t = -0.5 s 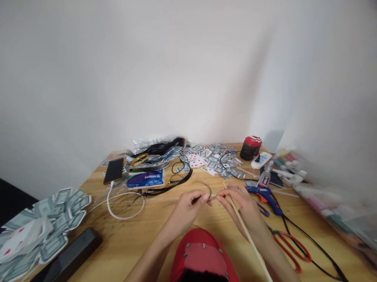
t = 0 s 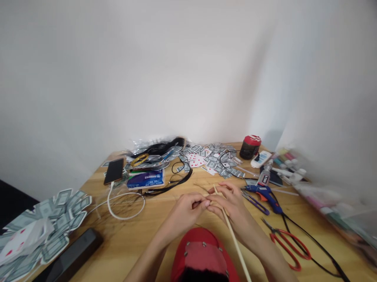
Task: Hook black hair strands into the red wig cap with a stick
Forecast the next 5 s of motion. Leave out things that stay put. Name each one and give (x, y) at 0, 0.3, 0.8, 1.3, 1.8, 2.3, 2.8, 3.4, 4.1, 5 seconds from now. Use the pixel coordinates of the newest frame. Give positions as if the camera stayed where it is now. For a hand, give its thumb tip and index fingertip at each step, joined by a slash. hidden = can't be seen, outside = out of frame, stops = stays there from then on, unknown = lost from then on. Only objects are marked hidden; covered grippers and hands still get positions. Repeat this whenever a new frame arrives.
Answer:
long wooden hook stick: (232, 234) (247, 232) (266, 218) (256, 205) (221, 235) (239, 229) (236, 231) (248, 220) (254, 202) (242, 226)
thin black hair strand: (205, 196) (208, 198) (205, 184) (167, 166) (195, 179) (206, 189) (208, 202) (208, 187) (158, 165) (212, 192)
left hand: (211, 201)/(211, 214) (203, 195)/(202, 206) (186, 180)/(184, 191) (166, 169)/(167, 177) (196, 183)/(198, 190) (206, 198)/(208, 209) (208, 199)/(209, 208) (193, 184)/(191, 195) (158, 166)/(159, 173) (209, 194)/(206, 206)
right hand: (209, 203)/(205, 201) (218, 197)/(216, 203) (231, 183)/(231, 189) (243, 179)/(243, 184) (203, 202)/(202, 207) (220, 192)/(217, 191) (212, 200)/(211, 205) (232, 186)/(231, 190) (246, 181)/(247, 187) (224, 190)/(223, 193)

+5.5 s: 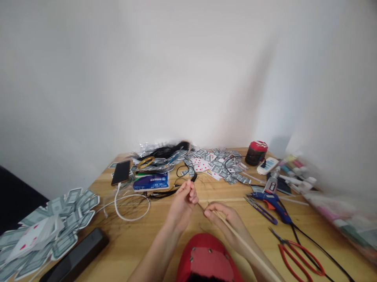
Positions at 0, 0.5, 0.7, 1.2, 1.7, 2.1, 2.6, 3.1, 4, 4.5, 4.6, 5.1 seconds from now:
long wooden hook stick: (246, 245) (268, 237) (274, 234) (240, 233) (236, 236) (253, 235) (242, 236) (281, 229) (233, 235) (242, 245) (249, 254) outside
thin black hair strand: (200, 206) (196, 200) (159, 169) (200, 182) (214, 209) (215, 208) (213, 207) (208, 193) (212, 205) (217, 211) (221, 219) (220, 230)
left hand: (194, 179)/(192, 188) (169, 171)/(170, 176) (152, 168)/(155, 171) (203, 183)/(202, 192) (216, 205)/(214, 217) (211, 203)/(206, 217) (216, 203)/(209, 216) (199, 186)/(194, 198) (210, 204)/(212, 216) (216, 206)/(216, 209) (219, 208)/(219, 217) (221, 214)/(221, 224)
right hand: (205, 209)/(206, 219) (220, 204)/(222, 215) (232, 199)/(235, 208) (219, 200)/(216, 204) (213, 206)/(217, 212) (224, 200)/(224, 203) (214, 206)/(213, 212) (230, 194)/(229, 204) (216, 208)/(213, 203) (220, 210)/(217, 212) (222, 212)/(221, 213) (224, 223)/(222, 223)

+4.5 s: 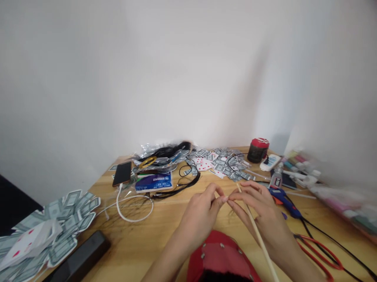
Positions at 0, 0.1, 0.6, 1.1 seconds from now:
long wooden hook stick: (257, 233) (266, 240) (291, 268) outside
thin black hair strand: (227, 201) (232, 207) (234, 215) (242, 206)
left hand: (226, 196)/(226, 200) (230, 197)/(230, 206) (234, 198)/(235, 209) (243, 204)/(247, 212)
right hand: (230, 199)/(228, 201) (233, 201)/(232, 202) (237, 208)/(234, 210) (246, 208)/(244, 210)

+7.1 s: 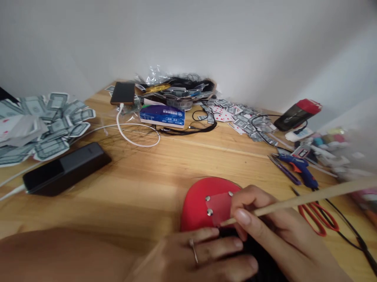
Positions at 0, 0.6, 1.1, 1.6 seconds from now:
long wooden hook stick: (297, 201) (322, 188) (314, 184) (315, 178)
left hand: outside/(248, 268) (216, 223)/(211, 242) (212, 225)/(214, 240) (207, 230)/(207, 243)
right hand: (231, 207)/(230, 228) (231, 206)/(247, 245) (231, 203)/(245, 243) (232, 200)/(245, 241)

